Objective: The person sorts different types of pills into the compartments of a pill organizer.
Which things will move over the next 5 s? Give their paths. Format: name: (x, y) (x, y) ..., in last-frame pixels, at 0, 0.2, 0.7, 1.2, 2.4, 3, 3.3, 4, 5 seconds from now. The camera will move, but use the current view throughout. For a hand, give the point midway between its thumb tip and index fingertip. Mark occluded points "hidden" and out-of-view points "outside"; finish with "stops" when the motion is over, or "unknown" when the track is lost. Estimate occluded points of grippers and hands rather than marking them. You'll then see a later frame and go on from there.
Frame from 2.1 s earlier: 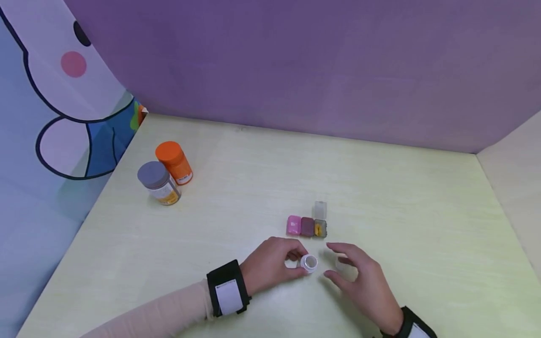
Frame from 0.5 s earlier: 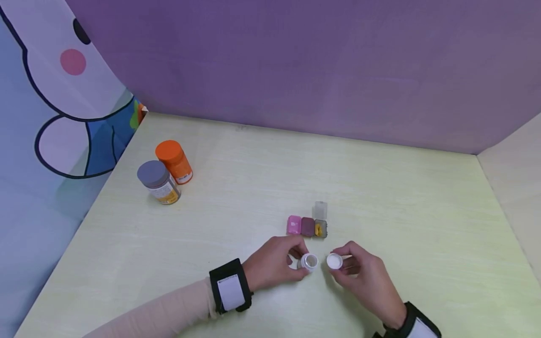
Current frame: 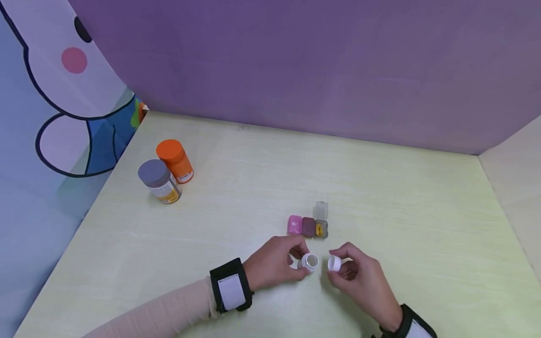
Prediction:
small white bottle cap: (334, 263) (327, 260) (319, 257) (315, 261) stops
right hand: (322, 259) (316, 256) (310, 255) (304, 257) (304, 254) (304, 254) (304, 254) (305, 247) (303, 252)

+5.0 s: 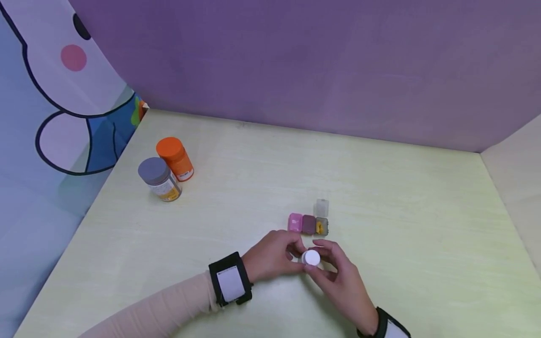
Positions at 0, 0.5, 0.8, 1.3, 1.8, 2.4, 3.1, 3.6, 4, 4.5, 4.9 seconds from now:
small white pill bottle: (307, 260) (306, 260) (306, 260) (308, 260) (314, 258) (330, 252) (382, 214) (404, 200) stops
small white bottle cap: (312, 257) (312, 256) (312, 256) (314, 257) (320, 254) (338, 248) (392, 208) (415, 196) stops
left hand: (303, 258) (304, 258) (303, 258) (302, 256) (291, 216) stops
right hand: (303, 250) (302, 250) (302, 252) (304, 252) (310, 252) (326, 246) (379, 209) (402, 197) (403, 185) (332, 199) (324, 201)

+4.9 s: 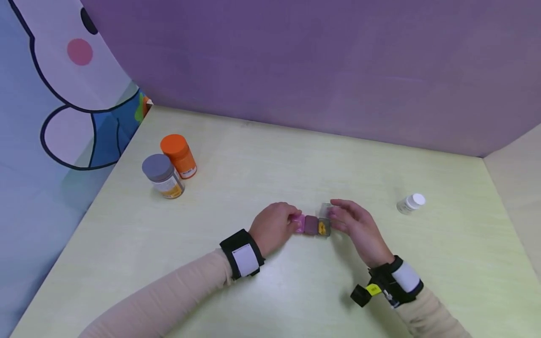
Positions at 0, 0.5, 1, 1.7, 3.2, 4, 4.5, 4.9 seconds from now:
left hand: (297, 217) (297, 217) (296, 217) (297, 217) (298, 219) (297, 220) (289, 206) unknown
right hand: (327, 202) (320, 214) (318, 225) (309, 226) (310, 213) (313, 225) (313, 226) unknown

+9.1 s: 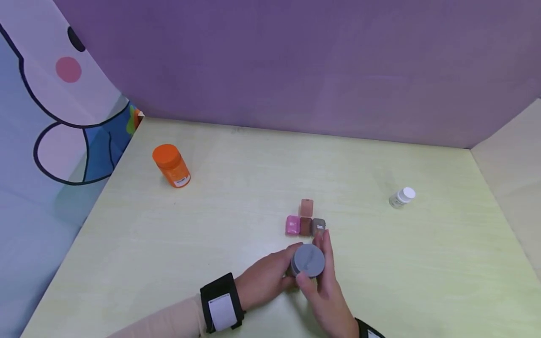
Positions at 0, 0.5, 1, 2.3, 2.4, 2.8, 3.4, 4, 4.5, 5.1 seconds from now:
right hand: (307, 243) (300, 249) (298, 250) (307, 245) (306, 248) (306, 245) (307, 250) (308, 247) (305, 247) (304, 250)

